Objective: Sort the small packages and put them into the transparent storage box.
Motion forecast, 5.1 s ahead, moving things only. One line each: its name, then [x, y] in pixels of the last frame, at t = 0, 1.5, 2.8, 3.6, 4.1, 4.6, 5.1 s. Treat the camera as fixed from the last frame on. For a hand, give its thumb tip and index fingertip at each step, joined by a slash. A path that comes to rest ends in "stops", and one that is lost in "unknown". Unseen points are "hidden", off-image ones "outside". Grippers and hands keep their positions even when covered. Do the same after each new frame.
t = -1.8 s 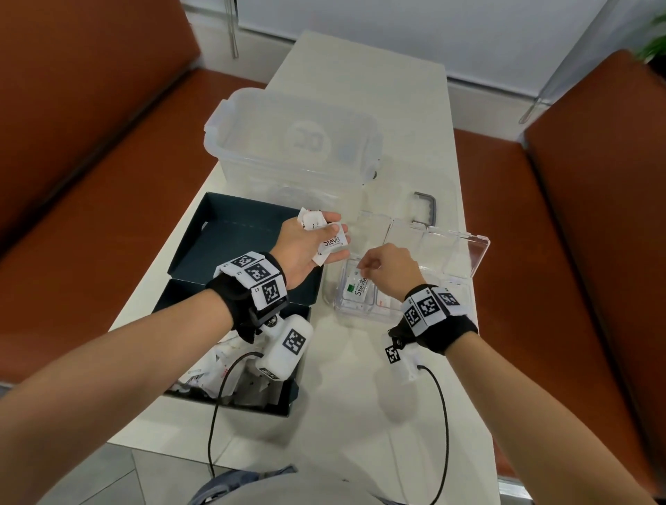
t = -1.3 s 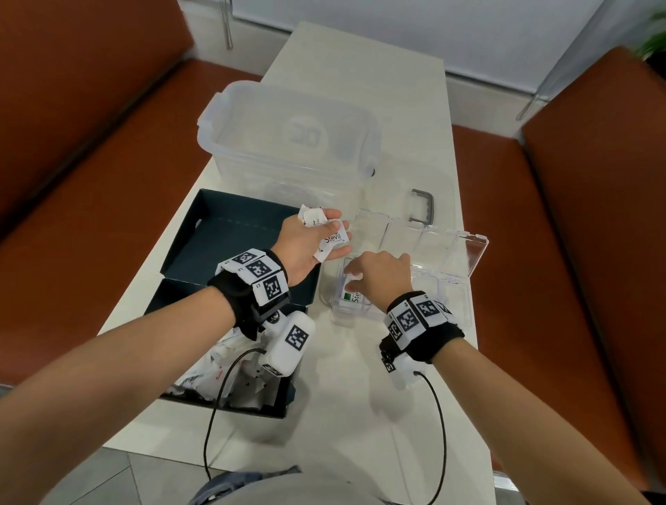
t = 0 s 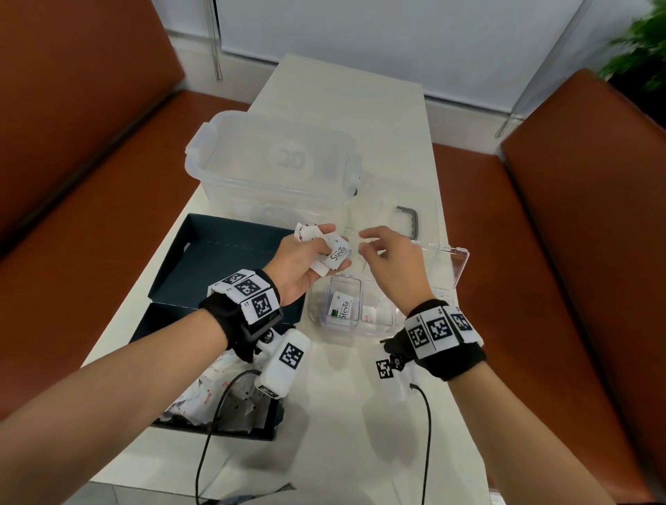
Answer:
bunch of small white packets: [313, 241] [308, 246] [325, 240] [330, 252] [332, 253] stops
white and green Stevia packet: [337, 252] [341, 310] stops
white packet with red print: hidden [316, 266] [353, 250] [369, 312] stops
left hand: [332, 251]/[338, 233] [330, 237]/[332, 239] [344, 242]/[350, 233] [340, 253]/[346, 246] [342, 254]/[349, 246] [341, 254]/[348, 247] [341, 248]/[351, 246]
right hand: [363, 240]/[360, 234] [340, 290]/[347, 285] [356, 247]/[359, 237] [382, 299]/[377, 296] [365, 313]/[369, 298] [371, 308]/[370, 297] [378, 271]/[375, 273]

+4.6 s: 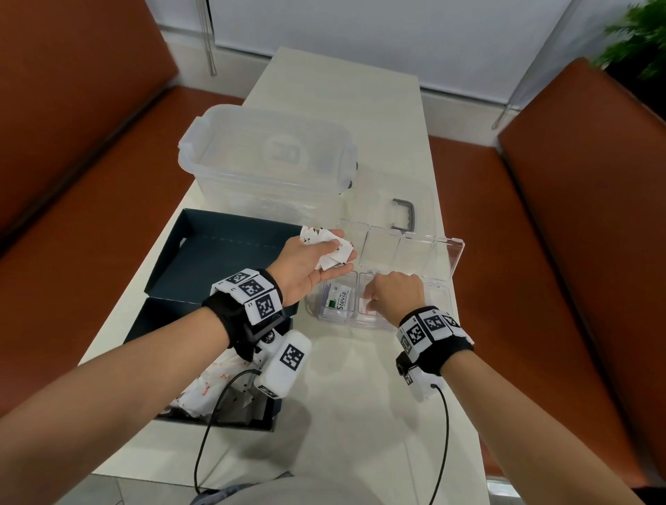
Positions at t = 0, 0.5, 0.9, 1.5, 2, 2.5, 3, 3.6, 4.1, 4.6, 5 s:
bunch of small white packets: [327, 246] [330, 249] [330, 242] [333, 240] [334, 238] [343, 243] stops
white pepper packet: hidden hidden [357, 239] [360, 242] [359, 245] [368, 268] [413, 281] [401, 306] stops
left hand: [336, 246]/[344, 239] [336, 240]/[346, 238] [350, 245]/[352, 238] [350, 251]/[357, 240] [356, 246]/[359, 234] [364, 262]/[363, 255] [361, 257]/[363, 256] [363, 258]/[366, 256] [364, 256]/[366, 255] [363, 256]/[366, 255] [369, 253]/[370, 254]
right hand: [367, 300]/[366, 289] [373, 263]/[371, 265] [362, 235]/[361, 233] [367, 243]/[365, 237] [364, 246]/[369, 244] [375, 247]/[370, 242] [419, 266]/[414, 268] [402, 303]/[394, 289] [392, 308]/[388, 293] [392, 308]/[393, 300] [400, 282]/[395, 283]

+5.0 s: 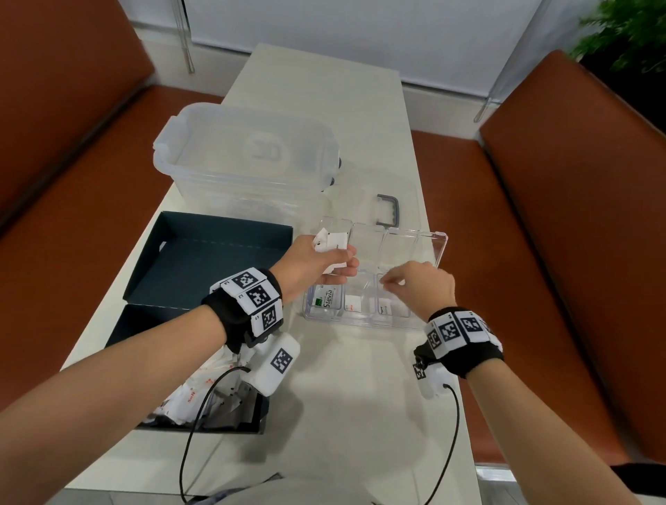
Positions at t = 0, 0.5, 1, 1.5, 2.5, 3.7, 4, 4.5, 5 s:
bunch of small white packets: [330, 244] [339, 258] [322, 237] [326, 241] [327, 241] [333, 248] [334, 233] stops
white pepper packet: hidden [346, 254] [353, 244] [354, 247] [384, 301] stops
white pepper packet: hidden hidden hidden hidden [335, 260] [337, 254] [348, 248] [364, 245] [361, 249]
left hand: [352, 250]/[354, 251] [342, 230]/[360, 243] [342, 241]/[351, 230] [346, 241]/[353, 238] [347, 244]/[355, 244] [346, 229]/[356, 240] [339, 252]/[360, 238] [350, 251]/[355, 237] [355, 252]/[358, 240]
right hand: [385, 277]/[381, 279] [349, 245]/[354, 235] [366, 242]/[364, 234] [360, 242]/[360, 228] [385, 294]/[383, 293] [373, 235]/[364, 231] [345, 248]/[351, 233] [381, 234]/[375, 228] [373, 237]/[371, 233]

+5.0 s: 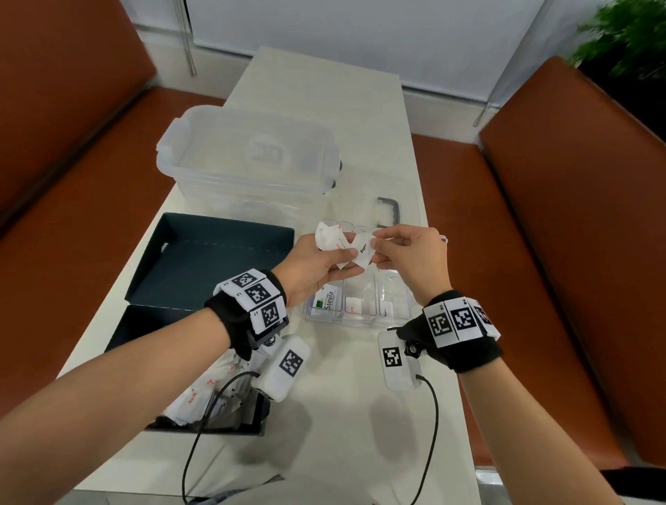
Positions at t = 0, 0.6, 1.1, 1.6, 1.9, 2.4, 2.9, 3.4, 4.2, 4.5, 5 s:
bunch of small white packets: [331, 237] [324, 240] [324, 241] [328, 243] [334, 254] [340, 239] hidden hidden hidden hidden hidden
white pepper packet: [363, 251] [392, 268] [387, 301] [387, 301] [388, 308] stops
white packet with red print: hidden hidden hidden hidden [338, 257] [362, 244] [363, 244] [357, 253] [353, 303] stops
left hand: [356, 254]/[359, 242] [344, 253]/[350, 245] [345, 254]/[350, 247] [350, 253]/[354, 248] [339, 237]/[356, 251] [352, 251]/[367, 250] [350, 246]/[357, 243] [354, 253]/[365, 254] [337, 241]/[348, 246] [339, 241]/[349, 247] [352, 250]/[358, 267]
right hand: [374, 240]/[373, 236] [394, 257]/[392, 259] [384, 296]/[379, 290] [379, 303]/[377, 292] [387, 249]/[379, 249] [361, 242]/[360, 232] [376, 238]/[372, 229] [362, 237]/[361, 230] [354, 285]/[353, 289] [351, 301]/[352, 290] [366, 227]/[358, 226]

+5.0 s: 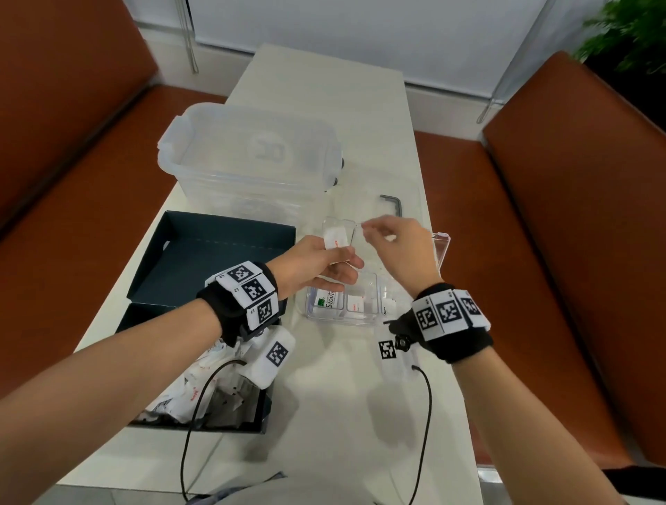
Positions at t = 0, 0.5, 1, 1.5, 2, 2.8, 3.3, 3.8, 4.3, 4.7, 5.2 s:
white packet with red print: [336, 238] [369, 249] [354, 302] stops
handful of small white packets: hidden hidden hidden hidden hidden hidden hidden [181, 321] [247, 240] [308, 251] [288, 249]
white and green Stevia packet: hidden hidden hidden hidden hidden hidden hidden [204, 300] [272, 227] [324, 232] [337, 273]
left hand: [354, 248]/[360, 266] [348, 260]/[355, 266] [340, 260]/[348, 261] [340, 256]/[349, 257] [244, 277]/[252, 285] [196, 374]/[199, 334] [172, 353]/[196, 330] [203, 307]/[209, 270] [265, 215]/[279, 221] [320, 225]/[341, 228] [294, 230]/[305, 222]
right hand: [367, 225]/[360, 224] [379, 235]/[376, 236] [367, 289]/[361, 285] [347, 297]/[349, 283] [264, 275]/[257, 276] [228, 378]/[210, 346] [231, 365]/[223, 341] [211, 281]/[199, 259] [273, 226]/[266, 220] [326, 226]/[321, 219] [341, 259]/[337, 259]

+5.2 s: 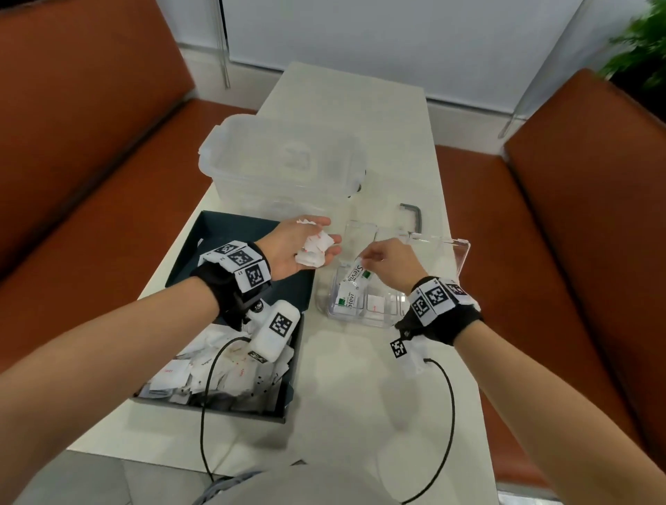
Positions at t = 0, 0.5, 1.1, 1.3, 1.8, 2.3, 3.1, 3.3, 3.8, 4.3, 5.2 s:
handful of small white packets: [313, 249] [320, 255] [321, 257] [322, 252] [329, 255] [332, 251] [334, 255] [333, 255] [331, 255] [332, 256] [343, 266]
white and green Stevia packet: [358, 274] [349, 296] stops
white packet with red print: hidden hidden hidden [328, 244] [345, 239] [355, 237] [379, 294] [375, 300] stops
left hand: [320, 230]/[330, 224] [329, 237]/[338, 233] [334, 232]/[341, 236] [329, 223]/[342, 233] [345, 248]/[353, 239] [352, 242]/[354, 235] [350, 253]/[349, 241] [350, 252]/[350, 241] [350, 253]/[349, 241] [349, 253]/[348, 242] [352, 250]/[366, 247]
right hand: [363, 261]/[359, 261] [352, 281]/[342, 274] [339, 290]/[338, 280] [353, 268]/[344, 263] [349, 234]/[351, 225] [355, 239]/[361, 231] [386, 278]/[381, 279] [385, 284]/[378, 287] [371, 302]/[374, 287] [379, 282]/[374, 288] [355, 243]/[361, 226]

